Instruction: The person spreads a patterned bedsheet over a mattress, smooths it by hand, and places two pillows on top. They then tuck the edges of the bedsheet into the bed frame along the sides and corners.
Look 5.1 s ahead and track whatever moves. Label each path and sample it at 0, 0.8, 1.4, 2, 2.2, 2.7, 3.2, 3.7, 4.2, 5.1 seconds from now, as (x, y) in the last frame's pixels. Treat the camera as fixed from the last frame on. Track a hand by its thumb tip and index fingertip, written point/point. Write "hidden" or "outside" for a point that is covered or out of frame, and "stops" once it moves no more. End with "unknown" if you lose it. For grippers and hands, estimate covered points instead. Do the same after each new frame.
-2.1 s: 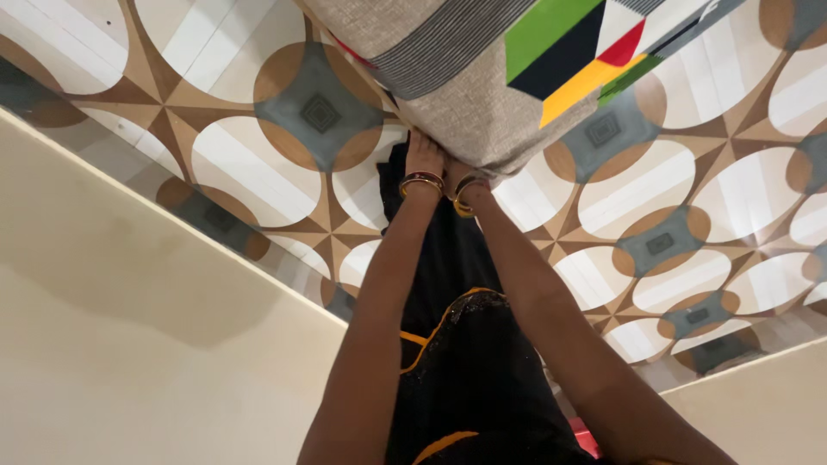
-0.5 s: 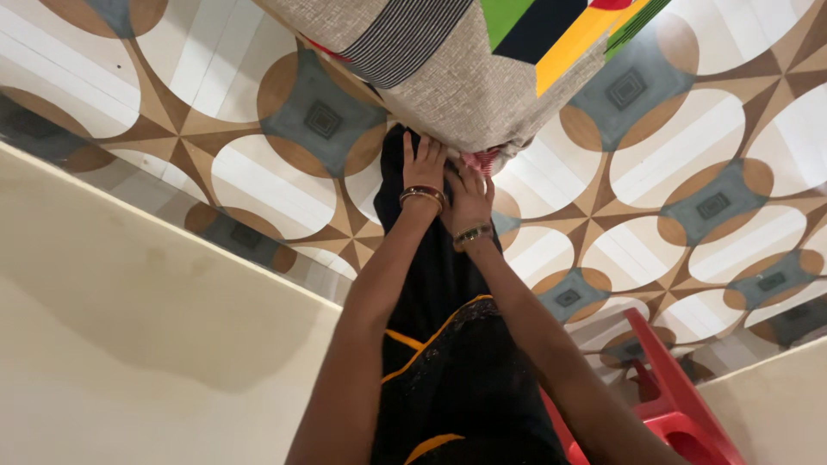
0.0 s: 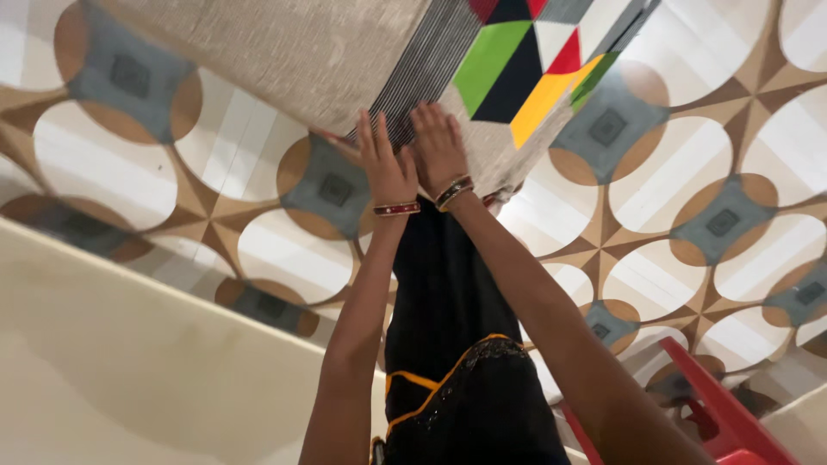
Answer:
patterned bedsheet: (413, 65) (377, 24) (500, 29) (572, 24) outside outside outside outside outside outside
left hand: (405, 143)/(379, 112) (450, 171)/(393, 118) (435, 207)/(394, 117) (453, 232)/(457, 218) (465, 241)/(467, 239) (559, 272)/(526, 238) (638, 215)/(607, 173) (658, 262)/(626, 213) (616, 283)/(590, 240) (566, 183)/(560, 168)
right hand: (413, 140)/(418, 103) (398, 79)/(432, 30) (552, 181)/(552, 141) (584, 176)/(590, 175) (612, 170)/(619, 167) (585, 258)/(594, 216) (768, 158)/(803, 101) (790, 220)/outside (736, 234)/(759, 183) (695, 148)/(703, 133)

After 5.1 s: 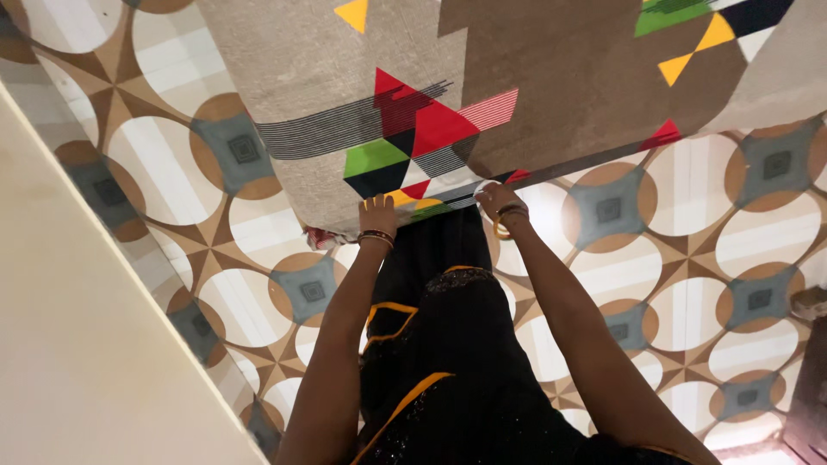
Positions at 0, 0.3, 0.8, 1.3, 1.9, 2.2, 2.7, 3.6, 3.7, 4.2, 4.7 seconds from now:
patterned bedsheet: (491, 84) (478, 93) (489, 89) (495, 39) (471, 41) (474, 72) (478, 103) (477, 123) (488, 123) (511, 126) (527, 128)
left hand: (390, 209)/(388, 197) (388, 197)/(386, 191) (399, 191)/(396, 192) (387, 203)/(365, 173) (420, 204)/(357, 167) (427, 202)/(362, 166) (435, 209)/(372, 173) (439, 217)/(377, 181) (441, 217)/(379, 181) (438, 216)/(381, 176) (444, 248)/(416, 229)
right hand: (471, 194)/(481, 185) (473, 161)/(478, 180) (495, 167)/(493, 179) (474, 174)/(488, 163) (434, 171)/(457, 137) (423, 161)/(444, 129) (543, 100)/(578, 72) unknown

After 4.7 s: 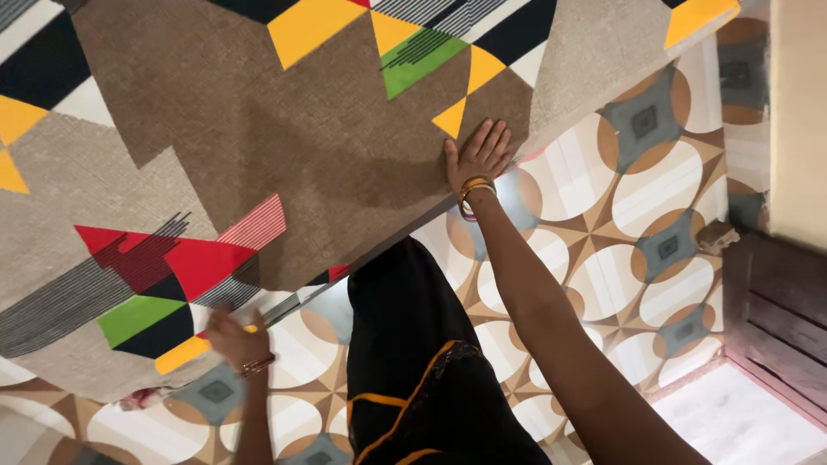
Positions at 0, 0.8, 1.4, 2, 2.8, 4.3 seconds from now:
patterned bedsheet: (291, 149) (276, 163) (314, 143) (258, 128) outside outside
off-white pillow: hidden hidden outside outside outside (546, 74)
crumpled white cloth: hidden hidden hidden outside outside (594, 18)
left hand: (268, 308)/(220, 298) (407, 204)/(394, 204) (367, 231)/(341, 229) (363, 242)/(343, 241) (412, 219)/(399, 201) (492, 174)/(458, 131)
right hand: (449, 142)/(490, 122) (403, 146)/(442, 118) (429, 126)/(450, 80) (509, 119)/(533, 67) (605, 106)/(621, 60) (602, 66)/(575, 77)

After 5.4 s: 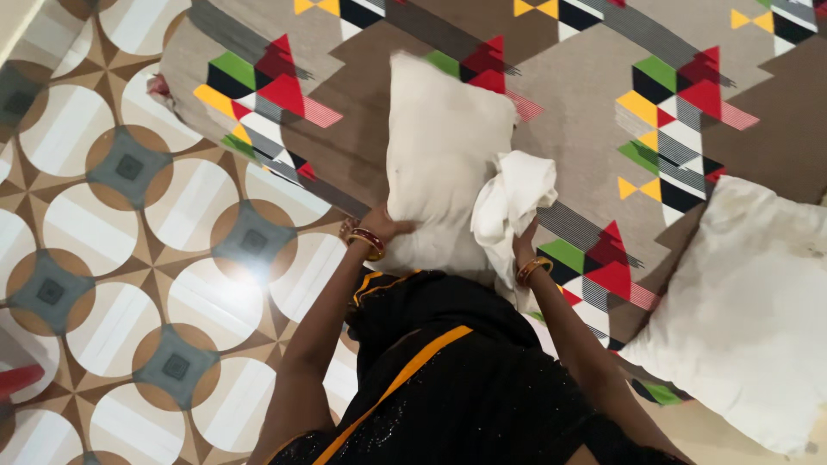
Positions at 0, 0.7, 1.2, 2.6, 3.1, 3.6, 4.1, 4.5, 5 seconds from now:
off-white pillow: (446, 168) (417, 75) outside (371, 6) stops
stained white pillow: (749, 310) (749, 310) (749, 310) (749, 310) (749, 310) (749, 310) (749, 310) (749, 310) (612, 322)
crumpled white cloth: (513, 207) (478, 134) (451, 0) (445, 122) stops
left hand: (415, 228)/(405, 206) (377, 133)/(380, 126) (343, 23)/(342, 5) (556, 302)/(565, 282) (578, 360)/(573, 337) (576, 361)/(590, 324) (557, 354)/(566, 319) (538, 331)/(538, 296) (508, 341)/(496, 313)
right hand: (503, 229)/(524, 209) (471, 158)/(488, 141) (441, 41)/(463, 13) (522, 269)/(562, 273) (556, 332)/(583, 334) (582, 363)/(609, 374) (583, 355)/(621, 370) (593, 348)/(637, 367) (617, 370)/(639, 387)

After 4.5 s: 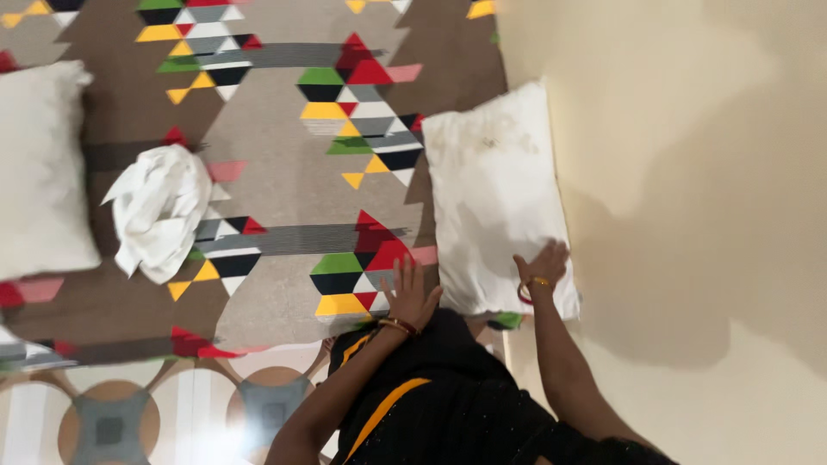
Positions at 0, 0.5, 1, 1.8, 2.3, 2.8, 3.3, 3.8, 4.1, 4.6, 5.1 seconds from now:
patterned bedsheet: (246, 142) (246, 142) (246, 142) (246, 142) (246, 142) (246, 142) (246, 142) (246, 142) (246, 142) (246, 142) (318, 190)
stained white pillow: (498, 200) (517, 215) (477, 219) (418, 261) (393, 273) (378, 256) (229, 164) (140, 120) stops
left hand: (441, 290)/(417, 262) (428, 322)/(407, 307) (432, 329)/(420, 314) (365, 316)/(351, 320) (328, 309)/(332, 309) (327, 295)/(307, 276) (175, 217)/(131, 196) (235, 218)/(190, 202) (307, 297)/(282, 277) (298, 284)/(277, 264) (317, 265)/(280, 245)
right hand: (511, 253)/(559, 232) (541, 253)/(576, 246) (482, 269)/(499, 247) (467, 247)/(467, 242) (448, 253)/(457, 251) (416, 241)/(428, 233) (294, 151)/(306, 129) (268, 178)/(274, 145) (336, 255)/(344, 229) (345, 266)/(353, 243) (292, 237)/(302, 215)

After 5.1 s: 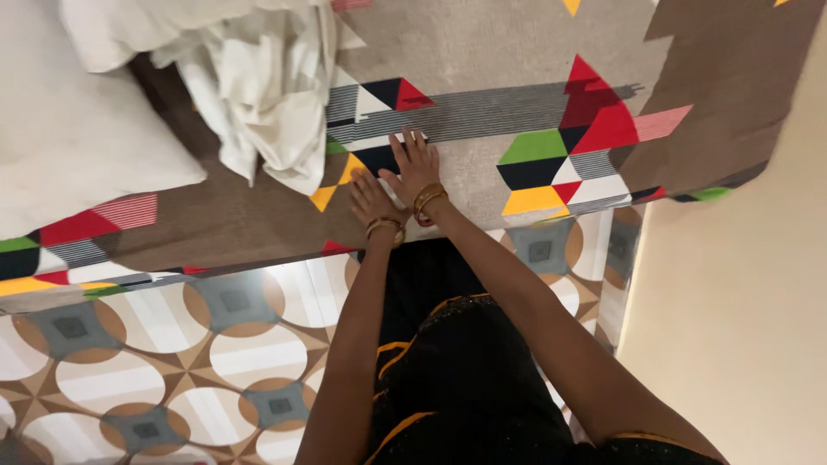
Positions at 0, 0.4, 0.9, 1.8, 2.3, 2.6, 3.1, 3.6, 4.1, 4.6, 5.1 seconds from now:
patterned bedsheet: (452, 116) (441, 129) (473, 135) (509, 115) (507, 112) (494, 115) (497, 138) (499, 137) (502, 143) (531, 129) (557, 108)
left hand: (411, 206)/(357, 173) (400, 208)/(326, 181) (376, 216)/(303, 188) (466, 176)/(396, 143) (460, 180)/(393, 150) (467, 176)/(398, 148) (460, 175)/(389, 153) (460, 187)/(436, 162) (534, 183)/(460, 172) (537, 192)/(463, 175) (534, 208)/(461, 192)
right hand: (384, 172)/(396, 134) (449, 173)/(466, 144) (553, 185)/(582, 166) (527, 125)/(561, 101) (531, 126)/(567, 106) (471, 93)/(499, 62) (593, 162)/(627, 154) (575, 178)/(615, 165) (567, 176)/(608, 163) (574, 188)/(618, 176) unknown

